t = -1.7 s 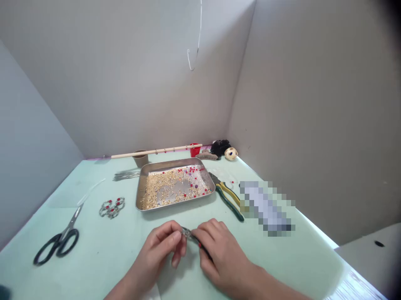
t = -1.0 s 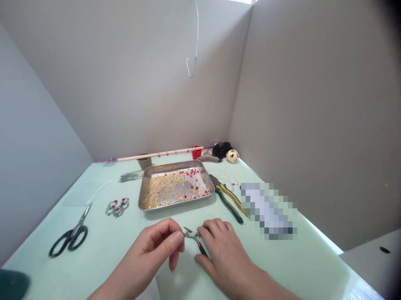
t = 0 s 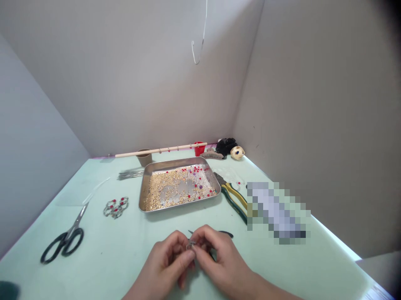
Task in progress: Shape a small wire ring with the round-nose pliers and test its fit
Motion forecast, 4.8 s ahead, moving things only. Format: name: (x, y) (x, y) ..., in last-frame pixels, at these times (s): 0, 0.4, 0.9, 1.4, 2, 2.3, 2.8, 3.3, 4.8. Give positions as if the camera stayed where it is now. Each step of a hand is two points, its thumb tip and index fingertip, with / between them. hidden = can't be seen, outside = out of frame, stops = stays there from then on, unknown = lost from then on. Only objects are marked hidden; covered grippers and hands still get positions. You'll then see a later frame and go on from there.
small silver wire ring: (191, 245) (193, 246) (193, 247) (192, 253) (192, 256) hidden hidden hidden (198, 260)
black smartphone: (277, 212) (277, 212) (277, 212) (276, 213) (281, 209) (264, 207) (170, 239) (168, 246) (283, 222)
left hand: (197, 249)/(189, 259) (193, 248)/(190, 262) (194, 249)/(190, 258) (192, 254)/(197, 256) (190, 252)/(195, 249) (200, 266)/(209, 250) (143, 256)/(177, 237) (140, 260)/(178, 239) (292, 259)/(282, 249)
right hand: (197, 250)/(194, 253) (198, 249)/(196, 252) (198, 249)/(198, 253) (274, 222)/(277, 212) (299, 217)/(287, 212) (289, 236)/(274, 211) (178, 299)/(197, 235) (185, 296)/(199, 236) (290, 240)/(304, 213)

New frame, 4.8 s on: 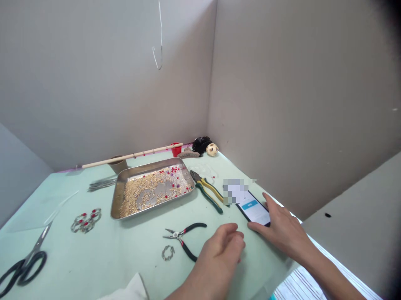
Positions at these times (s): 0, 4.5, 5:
white tissue: (127, 292) (127, 292) outside

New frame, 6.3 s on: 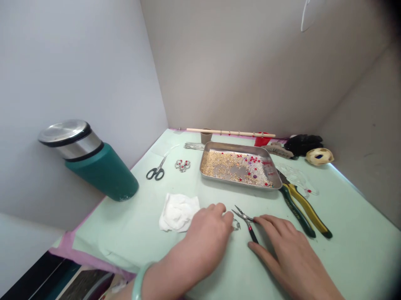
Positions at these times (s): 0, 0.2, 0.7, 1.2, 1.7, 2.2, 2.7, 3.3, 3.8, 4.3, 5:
small black-handled round-nose pliers: (252, 229) (253, 231) (233, 234) (233, 234) (233, 234) (230, 233) (234, 214) (228, 208) (236, 206) (241, 206) (242, 208)
small silver wire ring: (236, 224) (234, 217) (230, 198) (234, 202) (235, 202) (222, 189) (216, 186) (224, 193) (232, 197) (243, 200) (232, 200)
left hand: (227, 226)/(228, 223) (234, 229)/(236, 224) (236, 196)/(231, 197) (234, 196)/(231, 201) (234, 198)/(233, 203) (220, 185)/(220, 187) (213, 181)/(214, 184) (224, 190)/(218, 183) (231, 199)/(226, 186) (239, 220)/(242, 217) (238, 206)/(236, 194)
right hand: (252, 240)/(254, 221) (255, 241)/(254, 222) (239, 225)/(236, 214) (237, 197)/(237, 205) (235, 199)/(236, 205) (234, 250)/(228, 227) (240, 213)/(229, 212) (229, 205)/(221, 203) (236, 209)/(228, 207) (243, 210)/(237, 220) (238, 209)/(229, 207)

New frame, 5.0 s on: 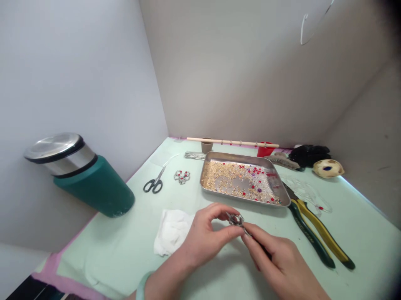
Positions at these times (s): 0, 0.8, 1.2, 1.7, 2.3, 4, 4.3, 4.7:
small black-handled round-nose pliers: (248, 233) (237, 234) (236, 238) (234, 238) (238, 240) (231, 243) (236, 243) (242, 244)
small silver wire ring: (236, 219) (233, 216) (225, 212) (223, 206) (231, 219) (234, 228) stops
black smartphone: hidden hidden hidden hidden hidden (70, 232) (70, 235) (132, 249)
left hand: (243, 231)/(241, 216) (241, 225)/(232, 210) (227, 212)/(229, 209) (219, 203)/(226, 206) (232, 222)/(235, 203) (89, 238)/(46, 221) (84, 247)/(48, 219) (165, 279)/(131, 202)
right hand: (243, 234)/(232, 230) (235, 232)/(231, 237) (227, 242)/(223, 238) (225, 235)/(227, 252) (232, 241)/(227, 249) unknown

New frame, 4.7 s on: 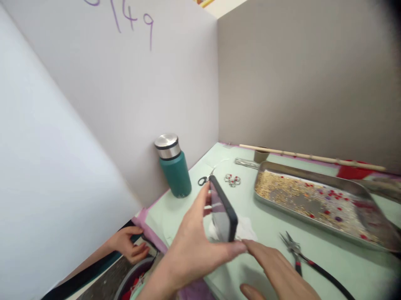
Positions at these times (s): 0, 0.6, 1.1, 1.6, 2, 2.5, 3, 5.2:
small black-handled round-nose pliers: (301, 259) (301, 259) (301, 259) (301, 259) (301, 259) (301, 259) (301, 259) (302, 250)
black smartphone: (222, 211) outside hidden hidden hidden hidden hidden hidden
left hand: (240, 244)/(210, 184) (393, 279)/(333, 224) (353, 275)/(332, 243) (342, 283)/(338, 263) (319, 264)/(320, 249) (296, 243)/(296, 230) (296, 249)/(302, 241) unknown

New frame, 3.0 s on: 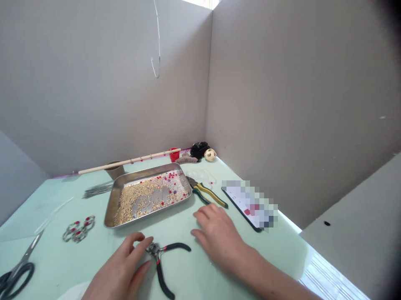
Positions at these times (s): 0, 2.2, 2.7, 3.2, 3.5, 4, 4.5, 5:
small black-handled round-nose pliers: (162, 258) (156, 250) (158, 250) (162, 244) (160, 244) (155, 241) (148, 237) (146, 238)
small silver wire ring: (154, 247) hidden hidden hidden (153, 237) (147, 236) (139, 232) (139, 231)
right hand: (194, 233)/(194, 224) (150, 261)/(147, 244) (156, 255)/(151, 241) (160, 247)/(154, 237) (159, 250)/(152, 242) (154, 249)/(146, 243) (145, 243)/(140, 243) (146, 244)/(134, 245)

